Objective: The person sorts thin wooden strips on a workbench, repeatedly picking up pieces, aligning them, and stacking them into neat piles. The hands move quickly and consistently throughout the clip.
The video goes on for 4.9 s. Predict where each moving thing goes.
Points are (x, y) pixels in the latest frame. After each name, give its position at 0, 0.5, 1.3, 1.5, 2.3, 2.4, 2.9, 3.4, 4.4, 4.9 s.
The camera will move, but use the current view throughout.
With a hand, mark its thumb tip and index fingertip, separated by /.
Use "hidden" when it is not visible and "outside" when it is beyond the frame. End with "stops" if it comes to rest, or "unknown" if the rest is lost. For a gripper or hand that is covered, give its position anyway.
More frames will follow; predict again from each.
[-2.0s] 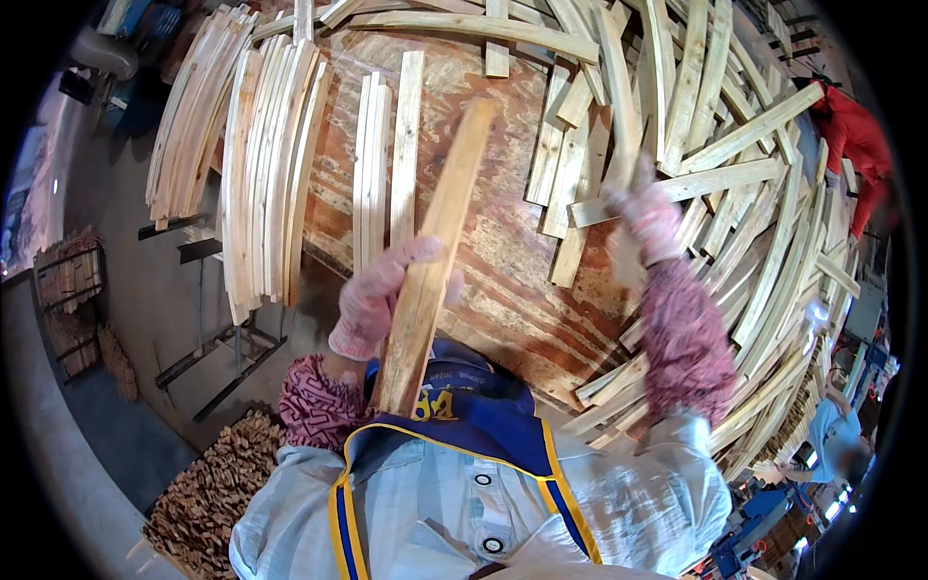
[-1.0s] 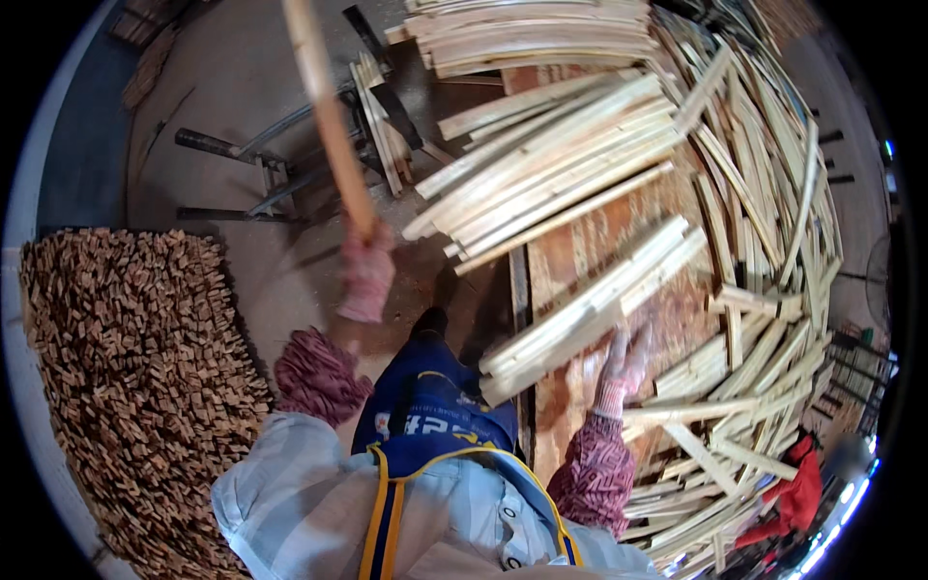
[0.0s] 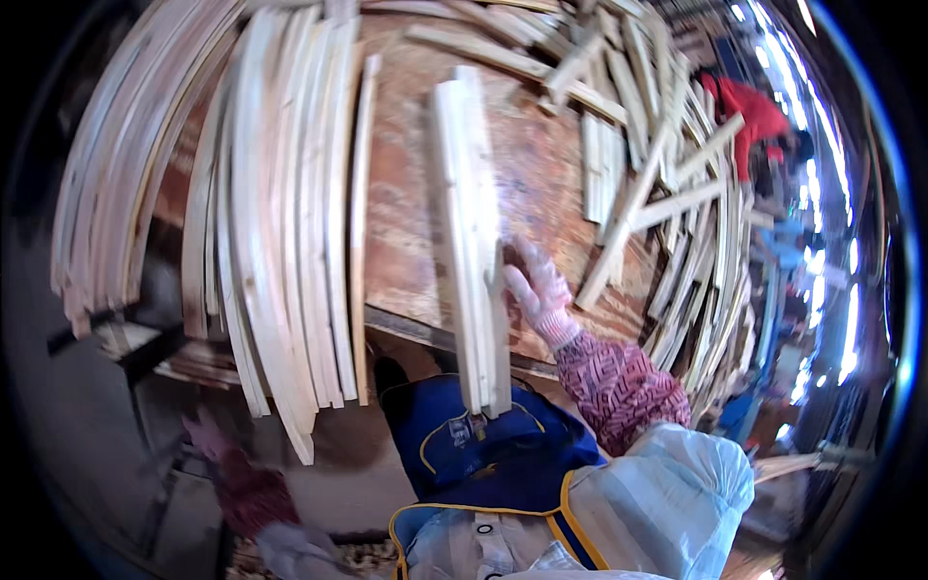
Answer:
pale wooden strip: (631, 203) (623, 223) (467, 233) (471, 210) (473, 203) (462, 204) (480, 194) stops
pale wooden strip: hidden hidden (594, 81) (579, 63) (579, 63) (579, 63) (579, 63) (579, 63) (579, 63) (544, 52)
pale wooden strip: hidden (543, 131) (543, 131) (548, 163) (501, 196) (497, 195) (592, 159) stops
curved wooden strip: (515, 65) (515, 65) (515, 65) (515, 65) (515, 65) (515, 65) (551, 127) (496, 194) (459, 232) hidden
left hand: (197, 405)/(183, 411) (530, 336)/(508, 293) (495, 324)/(478, 313) (494, 320)/(478, 300) (510, 308)/(476, 283) (509, 310)/(473, 287) (570, 226)/(544, 208) (550, 266)/(527, 243) (502, 294)/(484, 244) (492, 305)/(480, 261)
right hand: (514, 269)/(528, 232) (596, 257)/(589, 246) (558, 122)/(553, 105) (584, 225)/(561, 219) (519, 306)/(508, 288) (554, 216)/(547, 201) (592, 211)/(580, 176) (530, 69)/(536, 78) (729, 299)/(746, 297) (533, 54)/(532, 70)

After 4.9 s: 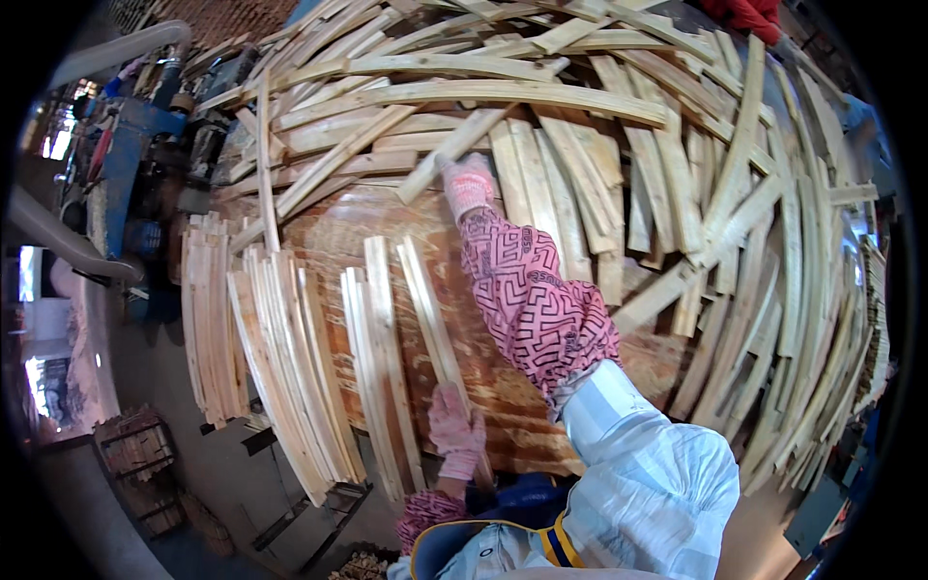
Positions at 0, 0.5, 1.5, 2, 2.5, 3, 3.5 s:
pale wooden strip: (452, 149) (532, 310) (461, 290) (448, 313) stops
flat wooden strip: hidden (573, 151) (573, 142) (555, 281) (472, 300) (465, 334) (465, 334)
yellowish wooden strip: hidden hidden hidden (566, 185) (593, 215) (494, 355) (481, 463)
left hand: (477, 412)/(449, 383) (515, 400)/(476, 363) (497, 395)/(464, 363) (564, 341)/(549, 315) (499, 409)/(464, 381) (515, 390)/(520, 368) (493, 439)/(496, 414)
right hand: (445, 158)/(472, 161) (519, 348)/(532, 329) (584, 214)/(608, 193) (589, 352)/(589, 365) (581, 270)/(611, 230) (521, 244)/(561, 214) (535, 351)/(501, 317)

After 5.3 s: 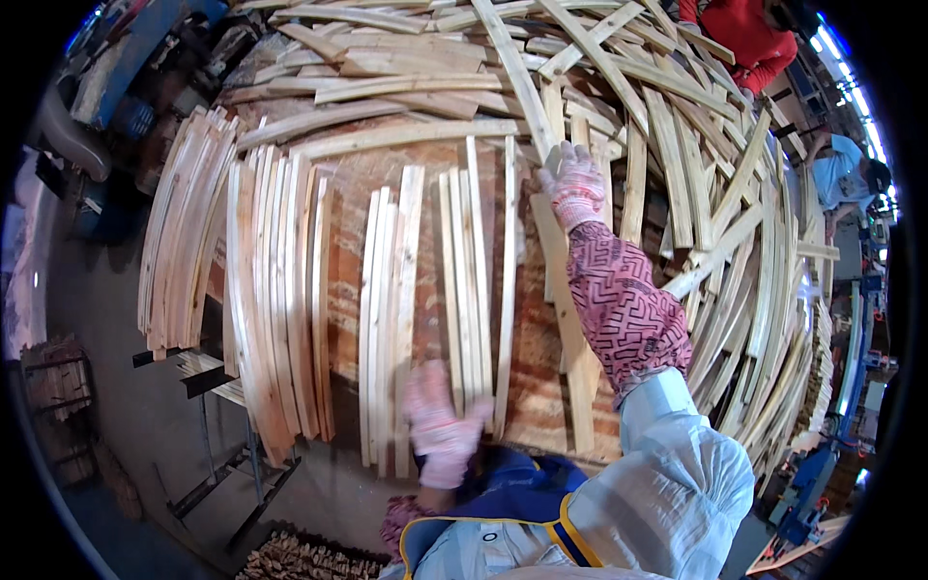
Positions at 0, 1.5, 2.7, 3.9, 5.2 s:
pale wooden strip: (518, 80) (504, 294) hidden hidden hidden
flat wooden strip: hidden (601, 268) (530, 278) hidden hidden
handful of wooden strips: hidden hidden (408, 153) (296, 127) (477, 17)
left hand: (457, 414)/(433, 371) (508, 401)/(488, 373) (500, 377)/(505, 373) (202, 264)/(186, 242) (188, 248)/(180, 216)
right hand: (545, 175)/(567, 150) (574, 374)/(600, 346) (521, 352)/(517, 342) (343, 122)/(338, 97) outside

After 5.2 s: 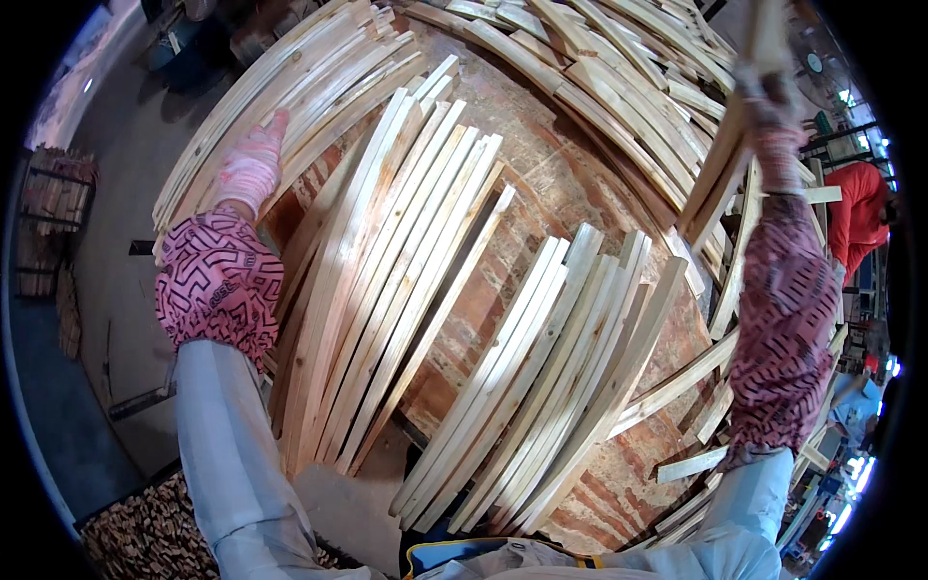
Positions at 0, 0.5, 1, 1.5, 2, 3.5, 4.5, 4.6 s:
handful of wooden strips: (732, 145) (747, 353) (663, 419) (628, 421) (619, 451) hidden hidden hidden
thin wooden strip: hidden hidden hidden (460, 298) (433, 285) hidden hidden hidden
bundle of aligned wooden strips: (573, 384) (573, 384) (573, 384) (573, 384) (573, 384) (562, 437) (550, 440) (547, 455)
left hand: (267, 160)/(277, 117) (267, 142)/(261, 119) (603, 470)/(602, 412) (433, 418)/(419, 384) (387, 382)/(382, 351) (437, 486)/(437, 444) (490, 505)/(476, 464) (479, 502)/(478, 473)
right hand: (733, 70)/(744, 58) (785, 278)/(776, 271) (671, 352)/(677, 325) (630, 376)/(640, 370) (620, 398)/(630, 392) (585, 439)/(609, 424) (541, 479)/(570, 457) (550, 481)/(566, 462)

